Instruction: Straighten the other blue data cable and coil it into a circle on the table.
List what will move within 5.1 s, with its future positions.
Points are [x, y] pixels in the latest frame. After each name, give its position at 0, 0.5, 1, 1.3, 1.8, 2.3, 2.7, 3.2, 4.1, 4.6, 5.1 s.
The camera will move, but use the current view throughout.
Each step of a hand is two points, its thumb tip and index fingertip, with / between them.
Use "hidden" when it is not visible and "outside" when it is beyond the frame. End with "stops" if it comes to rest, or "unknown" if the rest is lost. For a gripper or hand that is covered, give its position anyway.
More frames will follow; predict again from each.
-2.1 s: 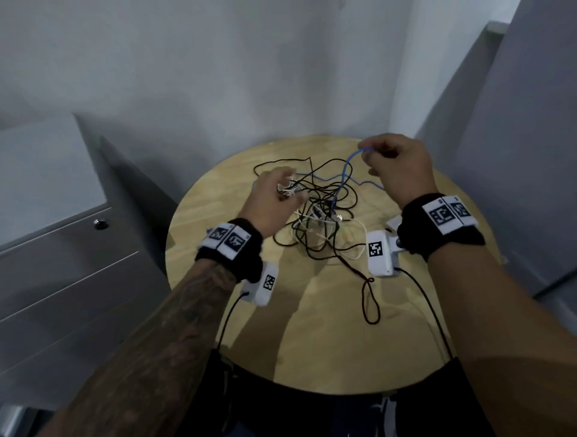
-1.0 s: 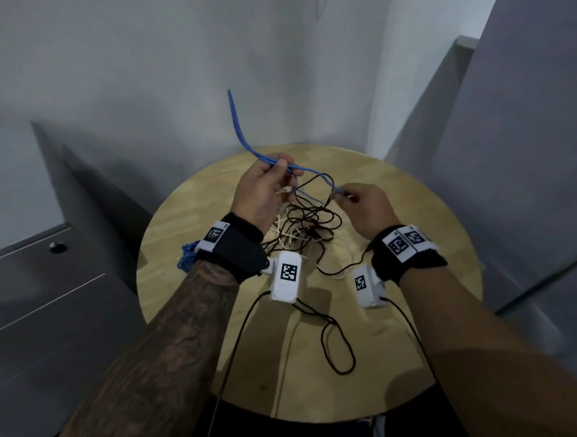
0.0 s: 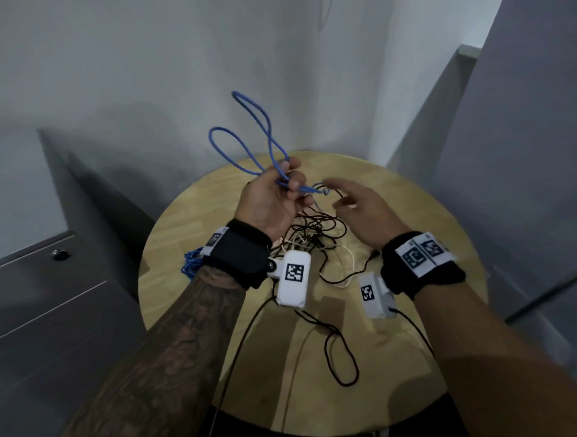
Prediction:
blue data cable: [257, 149] [285, 133] [294, 184] [308, 201] [334, 207] [294, 229] [262, 259] [291, 224] [280, 219] [266, 227] [283, 209]
left hand: [287, 167]/[300, 166] [281, 192]/[295, 193] [282, 202]/[280, 217] [311, 244]/[308, 259] [275, 230]/[274, 254] [258, 215]/[274, 202] [236, 201]/[247, 198] [279, 223]/[299, 224] [269, 213]/[285, 213] [259, 206]/[270, 204] [263, 200]/[275, 198]
right hand: [338, 207]/[322, 183] [367, 131]/[360, 137] [367, 216]/[373, 204] [304, 217]/[303, 220] [376, 185]/[376, 197] [320, 240]/[329, 253] [283, 287]/[293, 296] [311, 227]/[301, 225] [300, 223]/[289, 227] [315, 231]/[298, 224] [305, 222]/[293, 226]

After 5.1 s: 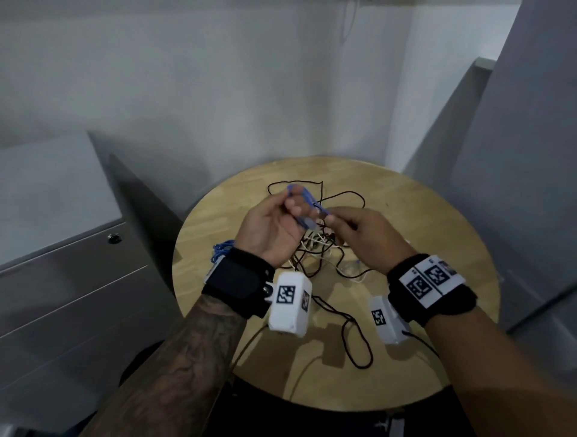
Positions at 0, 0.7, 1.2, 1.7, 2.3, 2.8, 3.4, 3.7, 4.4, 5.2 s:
blue data cable: [308, 202] [313, 226] [280, 200] [307, 213] [316, 255] [314, 239] [315, 230] [316, 228] [311, 242] [306, 233]
left hand: [292, 193]/[304, 191] [313, 210]/[325, 227] [263, 181]/[272, 176] [309, 217]/[303, 235] [316, 231]/[310, 253] [309, 219]/[310, 240] [305, 209]/[317, 228] [302, 209]/[309, 214] [300, 222]/[304, 229] [293, 214]/[300, 217]
right hand: [327, 215]/[317, 218] [325, 204]/[314, 198] [309, 231]/[300, 230] [323, 209]/[320, 212] [324, 232]/[305, 211] [326, 223]/[319, 228] [318, 228]/[314, 232] [320, 223]/[324, 233] [340, 228]/[334, 228] [323, 220]/[321, 211]

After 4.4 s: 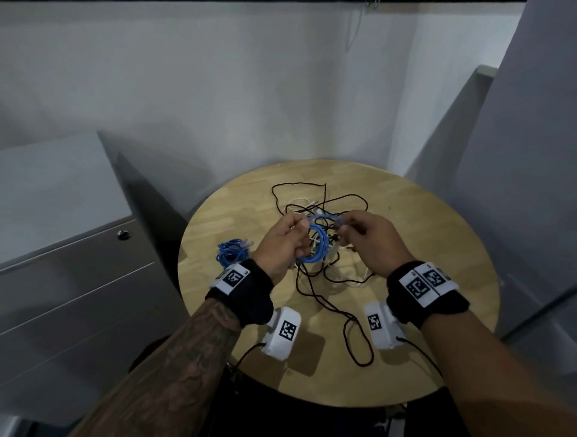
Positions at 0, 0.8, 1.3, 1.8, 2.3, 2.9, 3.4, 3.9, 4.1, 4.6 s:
blue data cable: [315, 241] [311, 233] [323, 237] [323, 242] [336, 256] [314, 235] [303, 233] [297, 248] [290, 249] [256, 278]
white data cable: [307, 207] [307, 207] [307, 207] [307, 207] [307, 207] [307, 207] [307, 207] [307, 207] [307, 207] [309, 236]
left hand: [304, 221]/[309, 228] [298, 213]/[305, 216] [309, 221]/[313, 221] [318, 223]/[320, 227] [325, 235]/[329, 247] [302, 218]/[308, 237] [292, 216]/[300, 230] [294, 232]/[299, 227] [284, 231]/[287, 235] [252, 265]/[251, 260]
right hand: [343, 227]/[337, 228] [327, 219]/[325, 211] [312, 221]/[324, 221] [325, 212]/[326, 213] [376, 185]/[369, 187] [327, 227]/[320, 232] [315, 240]/[309, 247] [319, 241]/[313, 246] [316, 241]/[313, 245] [332, 272]/[338, 268]

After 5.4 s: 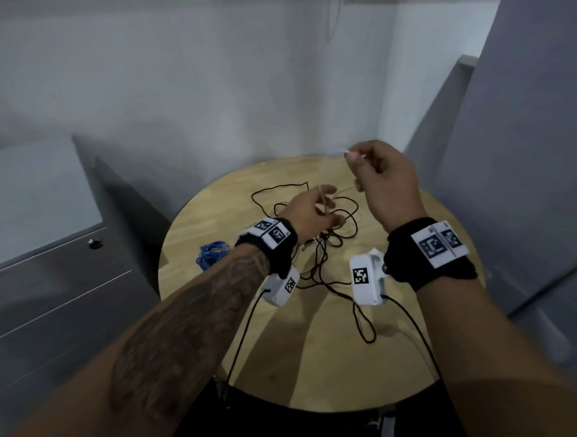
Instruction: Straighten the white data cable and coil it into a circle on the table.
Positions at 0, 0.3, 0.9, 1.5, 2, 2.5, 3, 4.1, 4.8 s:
white data cable: [332, 185] [322, 154] [324, 205] [346, 191] [353, 184] [356, 178] [308, 239] [253, 250] [284, 239]
tangled black cable: [323, 236] [329, 231] [329, 238] [329, 238] [331, 250] [315, 268] stops
left hand: [346, 217]/[338, 193] [324, 194]/[325, 201] [325, 163]/[326, 158] [320, 178]/[324, 186] [335, 214]/[332, 202] [325, 181]/[344, 192] [275, 217]/[285, 222] [258, 212]/[266, 209] [288, 230]/[303, 240]
right hand: [350, 154]/[348, 158] [387, 123]/[383, 134] [339, 161]/[329, 174] [332, 180]/[343, 188] [357, 165]/[345, 177] [356, 154]/[344, 167] [358, 219]/[359, 201] [275, 256]/[280, 272] [307, 204]/[304, 214]

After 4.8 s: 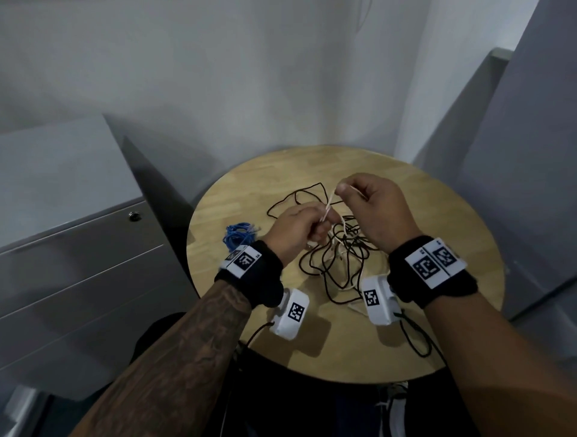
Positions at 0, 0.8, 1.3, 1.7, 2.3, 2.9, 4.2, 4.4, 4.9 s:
white data cable: [329, 212] [292, 200] [312, 193] [308, 193] [294, 182] [278, 180] [335, 198] [307, 189] [316, 200]
left hand: [319, 210]/[334, 220] [288, 187]/[292, 180] [307, 186]/[319, 201] [296, 173]/[304, 167] [288, 177]/[295, 179] [255, 158]/[262, 153] [326, 198]/[334, 215] [294, 180]/[302, 175] [312, 201]/[322, 202]
right hand: [341, 186]/[338, 195] [315, 210]/[307, 214] [323, 177]/[318, 175] [306, 210]/[306, 208] [315, 184]/[307, 182] [311, 218]/[320, 231] [366, 160]/[361, 165] [337, 205]/[332, 211] [331, 188]/[322, 186]

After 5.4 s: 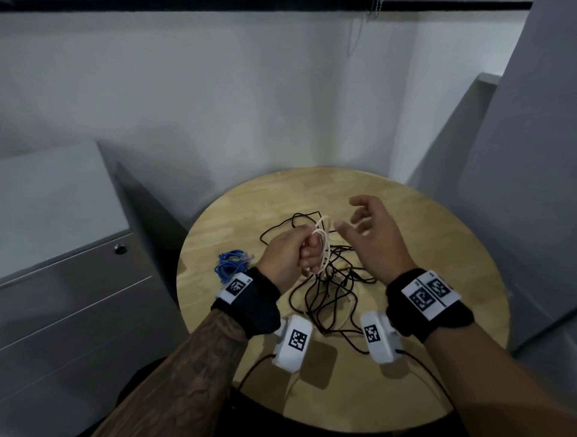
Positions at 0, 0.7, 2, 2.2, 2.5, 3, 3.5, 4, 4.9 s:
white data cable: [322, 245] [313, 242] [323, 256] [323, 261] [318, 257] [336, 262] [319, 253] [330, 259] [307, 246]
left hand: [315, 225]/[314, 243] [304, 217]/[312, 237] [329, 245]/[327, 232] [328, 245]/[325, 242] [321, 242]/[318, 245] [333, 242]/[340, 250] [314, 238]/[323, 236] [325, 245]/[332, 233] [296, 238]/[303, 242]
right hand: [340, 220]/[347, 206] [327, 227]/[326, 239] [322, 225]/[334, 238] [322, 233]/[331, 239] [327, 229]/[324, 224] [347, 211]/[345, 219] [331, 233]/[326, 241] [330, 244]/[331, 259] [318, 223]/[312, 229]

